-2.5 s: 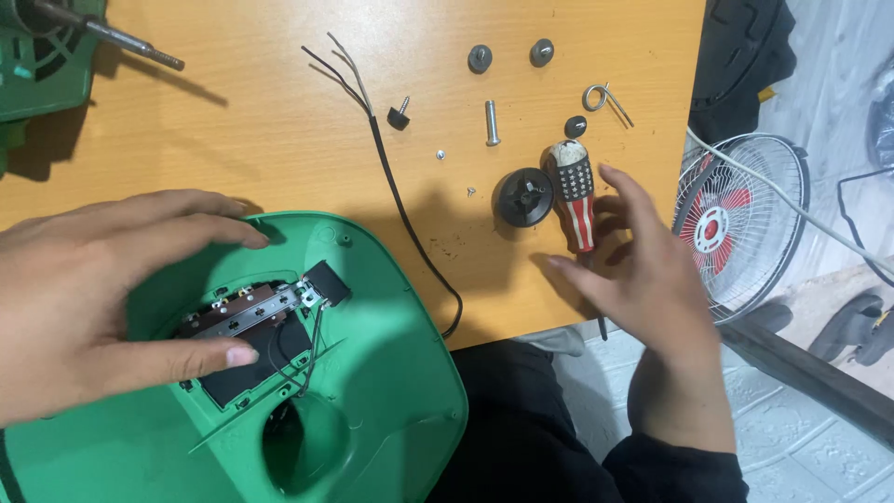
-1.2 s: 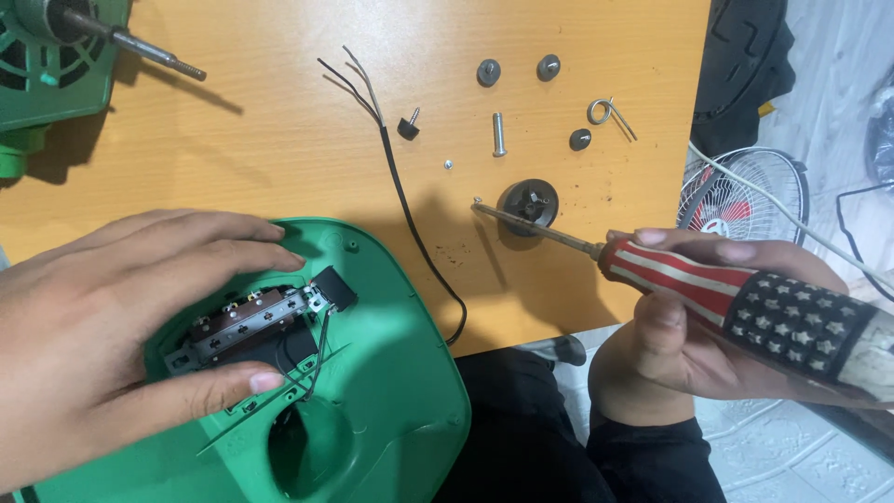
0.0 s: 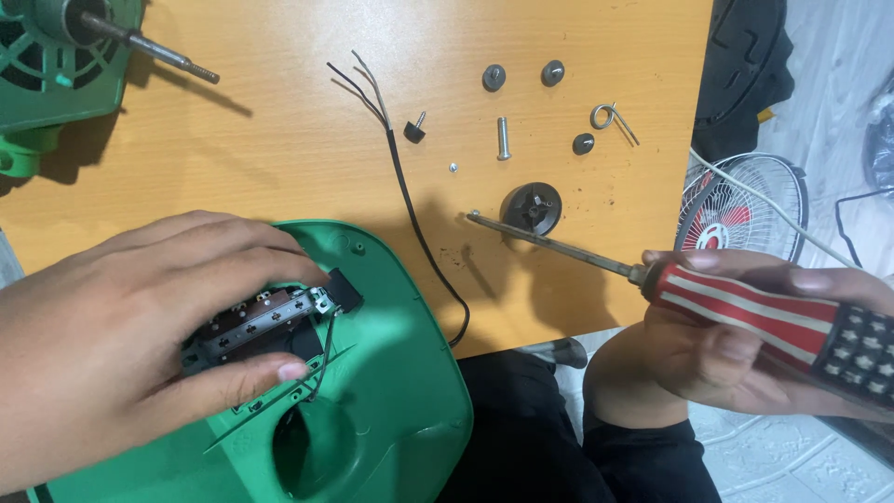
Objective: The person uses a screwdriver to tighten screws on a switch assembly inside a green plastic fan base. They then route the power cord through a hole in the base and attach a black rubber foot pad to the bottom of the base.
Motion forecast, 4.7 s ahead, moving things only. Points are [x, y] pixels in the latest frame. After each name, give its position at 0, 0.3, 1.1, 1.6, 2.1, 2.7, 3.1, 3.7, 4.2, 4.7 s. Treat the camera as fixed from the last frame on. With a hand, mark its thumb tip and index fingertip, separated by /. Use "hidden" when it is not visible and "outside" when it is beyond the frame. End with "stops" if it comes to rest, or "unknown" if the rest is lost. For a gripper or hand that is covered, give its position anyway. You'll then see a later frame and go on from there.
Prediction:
American flag pattern screwdriver: [705, 296] [699, 314] [645, 361] [654, 354] [651, 361] [660, 357] [652, 359] [648, 360] [613, 354] [575, 308]
small silver screw: [471, 214] [443, 225] [334, 336] hidden hidden [345, 306] [343, 300] [345, 291] [336, 291] [315, 278]
left hand: [286, 373]/[300, 281] [295, 346]/[307, 269] [310, 366]/[351, 337] [298, 351]/[328, 340] [300, 336]/[347, 320] [307, 325]/[325, 313] [308, 318]/[320, 312] [308, 305]/[324, 294] [304, 307]/[304, 319] [277, 293]/[297, 292]
right hand: [751, 337]/outside [748, 375]/[883, 370] [686, 398]/[731, 336] [679, 384]/[752, 324] [681, 402]/[748, 339] [684, 397]/[754, 341] [690, 396]/[761, 348] [686, 401]/[755, 354] [659, 416]/[699, 328] [652, 371]/[654, 269]

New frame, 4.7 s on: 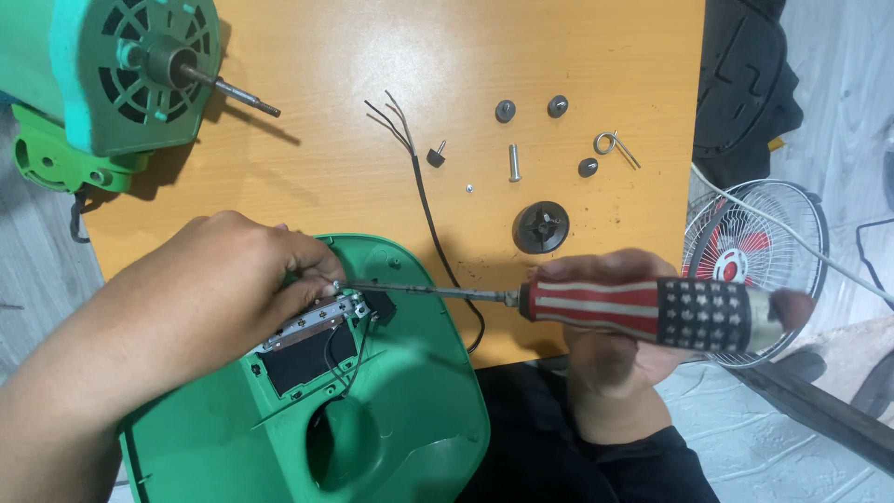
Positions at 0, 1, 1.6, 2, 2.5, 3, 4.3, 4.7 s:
American flag pattern screwdriver: [566, 302] [567, 277] [585, 340] [574, 315] [590, 275] [580, 288] [600, 286] [602, 283]
metal and black switch assembly: [313, 323] [313, 323] [313, 323] [313, 323] [309, 313] [346, 306] hidden hidden
small silver screw: [337, 285] [339, 298] [341, 338] [333, 336] [396, 290] [395, 319] [416, 309] [420, 305]
left hand: [305, 292]/[323, 293] [307, 312]/[309, 319] [313, 348]/[309, 363] [325, 370]/[323, 347] [274, 354]/[287, 292] [317, 327]/[329, 269] [379, 303]/[347, 282] [390, 319]/[364, 300]
right hand: [634, 354]/[634, 265] [636, 298]/[700, 238] [644, 373]/[658, 303] [641, 335]/[651, 268] [650, 280]/[711, 237] [632, 288]/[690, 243] [651, 288]/[716, 248] [654, 285]/[715, 248]

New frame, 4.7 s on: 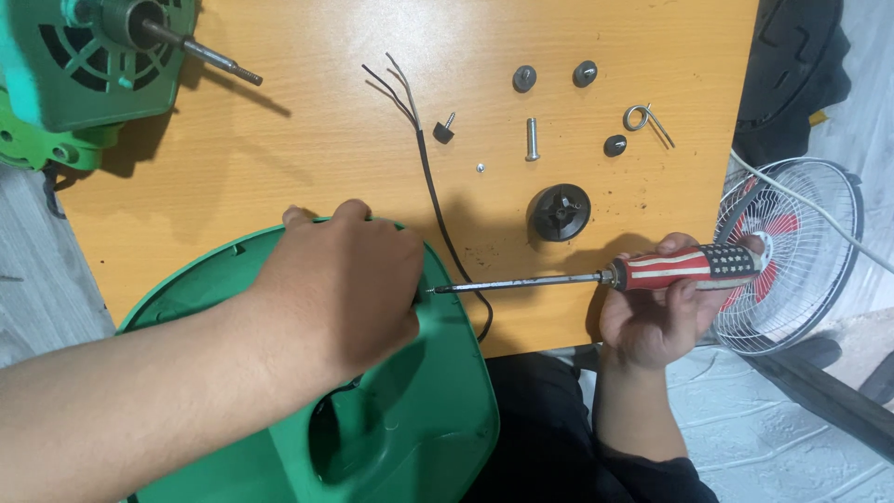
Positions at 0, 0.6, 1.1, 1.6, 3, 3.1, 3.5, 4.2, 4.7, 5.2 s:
American flag pattern screwdriver: [626, 274] [623, 272] [621, 270] [617, 270] [610, 268] [610, 268] [605, 275] [582, 271] [595, 281] [535, 292]
small silver screw: [430, 291] [428, 292] [427, 292] [426, 293] [421, 295] [420, 295] [406, 312] [368, 303] [361, 356] hidden
left hand: [399, 311]/[372, 290] [384, 318]/[366, 279] [370, 311]/[361, 291] [374, 299]/[369, 297] [343, 298]/[344, 308] [351, 305]/[338, 304] [234, 313]/[187, 245] [256, 371]/[265, 293] [316, 398]/[326, 302] [344, 394]/[329, 364]
right hand: [685, 280]/[756, 240] [681, 277]/[751, 235] [681, 276]/[746, 230] [671, 272]/[739, 228] [667, 268]/[730, 223] [667, 270]/[729, 223] [665, 275]/[730, 223] [651, 276]/[761, 210] [658, 276]/[718, 219] [605, 292]/[676, 214]

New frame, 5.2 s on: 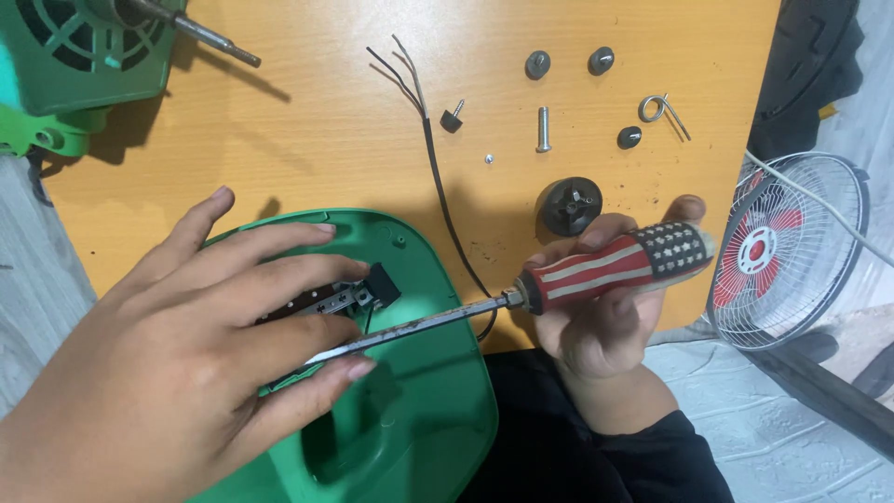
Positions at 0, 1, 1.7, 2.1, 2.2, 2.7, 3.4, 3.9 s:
American flag pattern screwdriver: [545, 288] [505, 325] [497, 326] stops
metal and black switch assembly: [310, 303] [330, 310] [341, 308] [339, 309] [339, 310] [339, 320] [367, 315] [385, 311]
left hand: [347, 392]/[331, 360] [340, 360]/[333, 342] [339, 367]/[339, 341] [330, 369]/[337, 339] [332, 370]/[339, 341] [336, 373]/[341, 352] [336, 372]/[336, 359] [325, 370]/[337, 359]
right hand: [619, 290]/[694, 209] [403, 312]/[380, 262] [390, 309]/[372, 266] [391, 311]/[375, 262] [390, 310]/[375, 264] [381, 308]/[369, 267] [383, 305]/[388, 282] [393, 294]/[382, 272]

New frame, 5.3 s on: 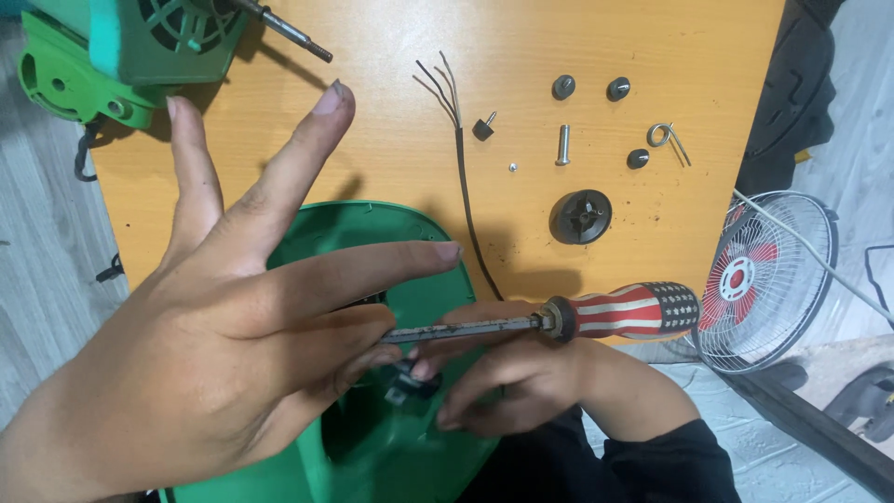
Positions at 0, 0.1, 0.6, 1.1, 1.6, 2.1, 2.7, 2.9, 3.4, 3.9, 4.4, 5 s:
American flag pattern screwdriver: [562, 320] [564, 319] [562, 321] [569, 320] [574, 319] [576, 319] [582, 303] [571, 330] [557, 295] [550, 292] [523, 295] [514, 304]
metal and black switch assembly: [405, 380] [379, 380] hidden hidden hidden [343, 296] [343, 296] [343, 296] [343, 296] [324, 302] stops
left hand: [378, 343]/[375, 353] [375, 350]/[386, 349] [372, 334]/[401, 328] [377, 348]/[397, 330] [381, 342]/[393, 333] [386, 359]/[376, 340] [387, 399]/[373, 351] [376, 361]/[370, 342] [327, 366]/[294, 259] [234, 379]/[225, 313] [254, 362]/[238, 300] [254, 367]/[232, 316]
right hand: [461, 415]/[441, 410] [438, 398]/[411, 401] [359, 354]/[347, 340] [357, 281]/[340, 251] [381, 329]/[360, 273] [612, 358]/[607, 279] [616, 329]/[597, 294] [611, 370]/[580, 291] [687, 314]/[729, 253] [689, 298]/[730, 234] [656, 302]/[693, 232] [648, 341]/[697, 259]

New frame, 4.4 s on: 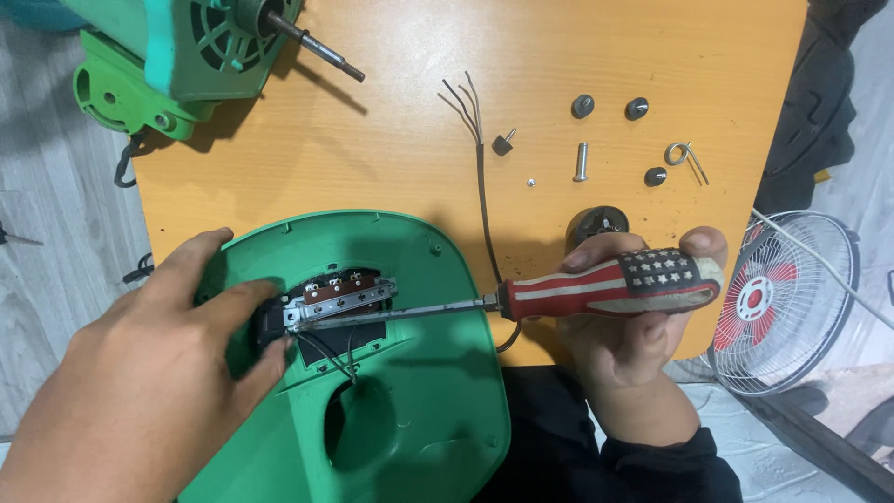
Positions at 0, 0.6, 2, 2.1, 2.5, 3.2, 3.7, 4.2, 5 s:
American flag pattern screwdriver: [524, 299] [513, 305] [488, 375] [480, 382] [432, 416] [382, 380] [414, 336] [436, 337] [438, 350]
left hand: [260, 361]/[247, 300] [261, 366]/[241, 316] [267, 361]/[246, 315] [266, 362]/[247, 318] [271, 361]/[249, 317] [268, 357]/[247, 324] [262, 354]/[241, 325] stops
right hand: [655, 306]/[692, 238] [644, 342]/[692, 261] [552, 472]/[510, 355] [513, 455]/[508, 392] [444, 468]/[401, 405] outside/[416, 416] [503, 394]/[489, 310] outside/[469, 325] outside/[480, 329]

